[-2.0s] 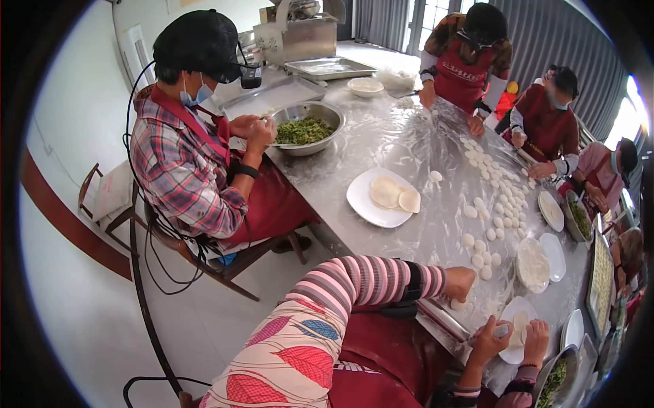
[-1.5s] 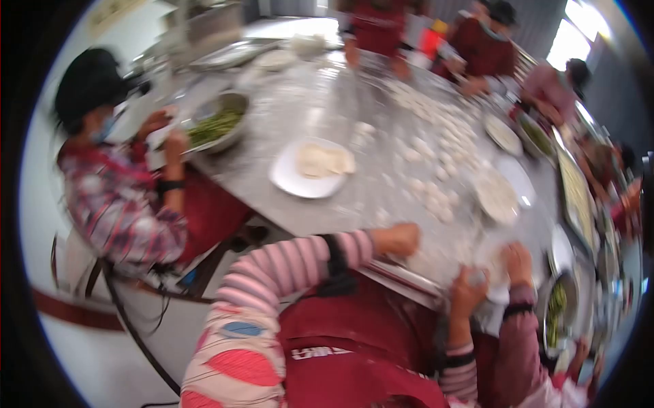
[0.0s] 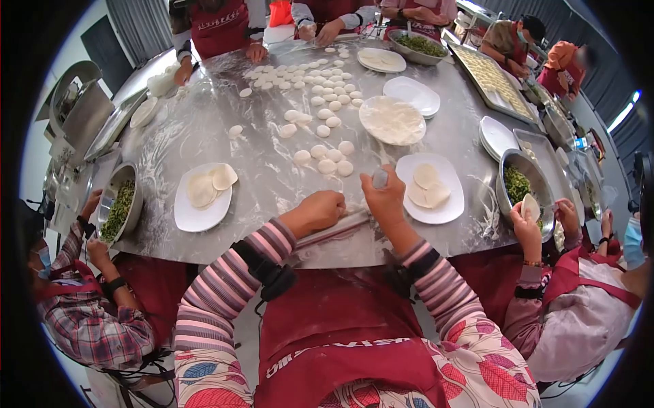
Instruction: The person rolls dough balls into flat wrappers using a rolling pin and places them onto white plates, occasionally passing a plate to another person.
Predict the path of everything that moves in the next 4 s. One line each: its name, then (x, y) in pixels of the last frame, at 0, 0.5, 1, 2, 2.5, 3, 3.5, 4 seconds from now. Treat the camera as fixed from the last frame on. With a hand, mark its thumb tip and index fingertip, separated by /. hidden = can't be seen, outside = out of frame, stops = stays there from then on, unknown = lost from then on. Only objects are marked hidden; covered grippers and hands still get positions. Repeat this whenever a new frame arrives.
metal rolling pin with handle: (333, 228) (335, 238) (334, 256) (333, 243) (319, 259) (337, 257) (331, 247) (338, 233)
white dough piece: (347, 212) (346, 219) (345, 225) (340, 222) (263, 202) (202, 192) stops
white dough piece: hidden hidden hidden hidden hidden (327, 169) (332, 225) hidden
left hand: (338, 214)/(338, 209) (339, 216)/(335, 216) (336, 218)/(335, 216) (331, 219)/(332, 216) (254, 202)/(250, 190) (325, 170)/(328, 152) (333, 220)/(329, 216) (344, 218)/(342, 216)
right hand: (367, 181)/(382, 176) (371, 190)/(384, 186) (376, 212)/(391, 207) (372, 200)/(387, 196) (380, 223)/(393, 226) (380, 228)/(393, 231) (376, 206)/(389, 207) (371, 185)/(385, 180)

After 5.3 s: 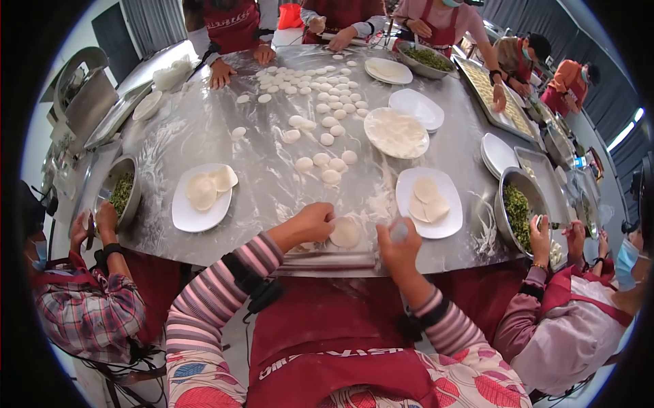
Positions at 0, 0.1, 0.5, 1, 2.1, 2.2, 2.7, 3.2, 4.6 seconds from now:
metal rolling pin with handle: (331, 262) (332, 258) (333, 258) (334, 243) (317, 267) (315, 267) (334, 268) (326, 257) (332, 244)
white dough piece: (345, 232) (347, 232) (346, 232) (347, 224) (198, 197) stops
white dough piece: hidden hidden hidden hidden hidden hidden (328, 214) (337, 235) (347, 224)
left hand: (333, 226)/(331, 223) (333, 228)/(330, 226) (335, 228)/(335, 226) (338, 225)/(336, 222) (192, 179)/(185, 172) (215, 172)/(211, 168) (336, 200)/(329, 195) (330, 226)/(328, 223) (338, 230)/(333, 227)
right hand: (376, 219)/(389, 216) (374, 217)/(388, 213) (374, 211)/(388, 208) (373, 199)/(385, 197) (380, 237)/(392, 240) (379, 237)/(391, 240) (379, 244)/(392, 245) (374, 211)/(387, 207) (372, 201)/(386, 197)

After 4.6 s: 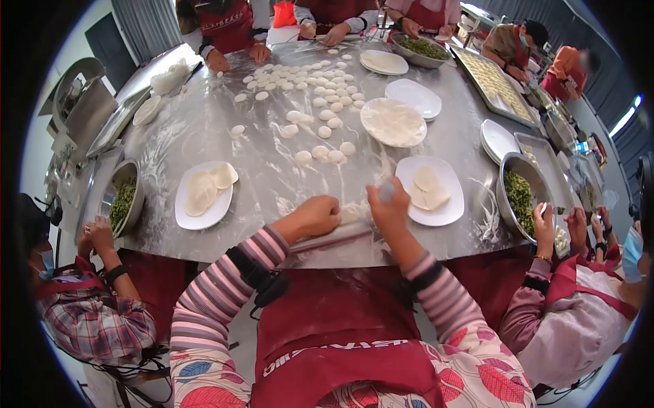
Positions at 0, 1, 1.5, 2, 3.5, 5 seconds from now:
metal rolling pin with handle: (333, 236) (336, 235) (334, 246) (334, 251) (330, 245) (334, 233)
white dough piece: (347, 215) (350, 213) (343, 224) (341, 230) (199, 184) (199, 184)
right hand: (371, 192)/(385, 186) (369, 186)/(384, 182) (374, 201)/(388, 199) (378, 214)/(390, 217) (372, 197)/(385, 199) (369, 185)/(383, 185)

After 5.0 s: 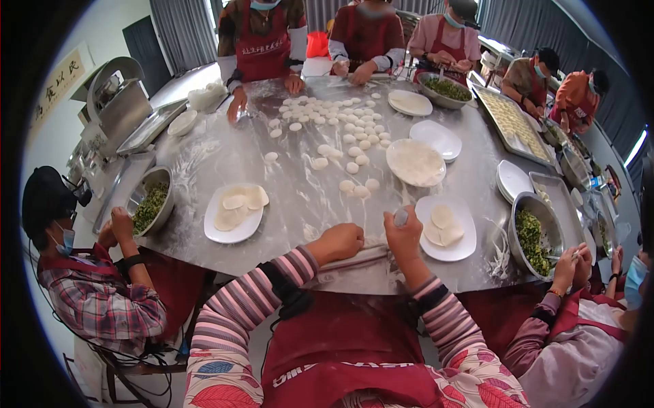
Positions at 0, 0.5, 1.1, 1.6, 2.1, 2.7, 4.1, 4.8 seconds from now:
metal rolling pin with handle: (354, 259) (338, 283) (339, 283) (340, 281) (338, 276) (339, 274) (347, 283) (352, 260)
white dough piece: hidden (361, 259) (361, 259) (361, 259) (361, 259) (361, 259) (362, 254) (370, 244)
left hand: (361, 248)/(358, 245) (276, 143)/(273, 133) (265, 119)/(241, 99) (290, 131)/(283, 126) (316, 116)/(309, 109) (315, 131)/(314, 135) (354, 249)/(354, 245) (366, 250)/(362, 245)
right hand: (390, 219)/(402, 219) (395, 262)/(407, 263) (396, 259)/(406, 260) (395, 259)/(405, 261) (393, 255)/(404, 256) (394, 255)/(405, 255) (395, 255)/(408, 255) (390, 220)/(402, 220)

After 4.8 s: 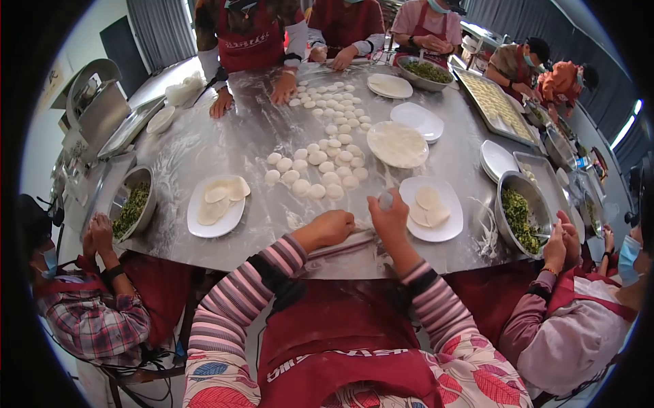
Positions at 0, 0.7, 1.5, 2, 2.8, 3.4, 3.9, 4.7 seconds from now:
metal rolling pin with handle: (338, 246) (335, 268) (334, 260) (326, 265) (332, 266) (336, 261) (341, 244) (338, 243)
white dough piece: (356, 228) (349, 237) (356, 240) (216, 199) stops
white dough piece: hidden hidden hidden hidden (312, 207) (341, 244) (345, 237) (351, 226)
left hand: (352, 234)/(348, 230) (343, 235)/(341, 231) (345, 237)/(341, 231) (226, 184)/(221, 180) (312, 212)/(305, 203) (345, 229)/(342, 225) stops
right hand: (374, 203)/(387, 202) (379, 229)/(393, 225) (380, 221)/(391, 221) (382, 233)/(393, 237) (384, 235)/(394, 240) (379, 220)/(391, 221) (373, 204)/(387, 199) (375, 201)/(386, 201)

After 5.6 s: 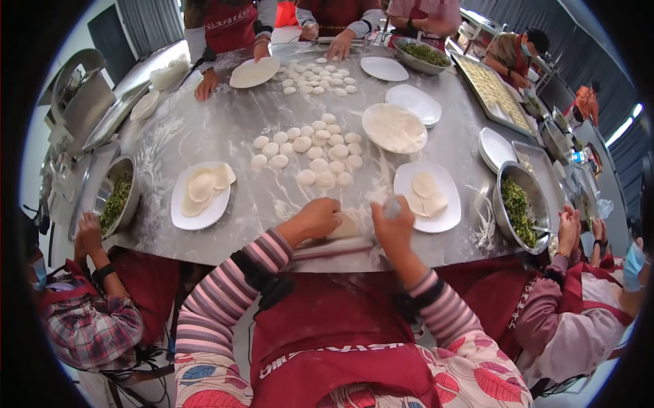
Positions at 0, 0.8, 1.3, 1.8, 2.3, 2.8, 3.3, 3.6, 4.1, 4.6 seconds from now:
metal rolling pin with handle: (332, 249) (328, 245) (316, 256) (326, 259) (331, 238) (326, 256) (329, 243) (326, 259) (328, 245) (334, 234)
white dough piece: (344, 225) (350, 219) (201, 192) (201, 192) hidden hidden hidden hidden hidden hidden
white dough piece: hidden hidden hidden (305, 182) (320, 206) (338, 233) (346, 221) (339, 233) (344, 224) (349, 215)
left hand: (338, 219)/(335, 217) (336, 222)/(330, 221) (198, 174)/(191, 174) (312, 176)/(303, 168) (338, 221)/(336, 217) (332, 225)/(329, 221) (336, 226)/(333, 222) (332, 226)/(329, 222) (334, 229)/(332, 225) (341, 219)/(341, 214)
right hand: (372, 200)/(386, 197) (372, 198)/(384, 196) (378, 221)/(389, 225) (378, 224)/(390, 228) (368, 194)/(380, 197) (373, 211)/(387, 209) (369, 197)/(384, 193) (375, 214)/(390, 212) (372, 202)/(386, 199) (369, 187)/(382, 189)

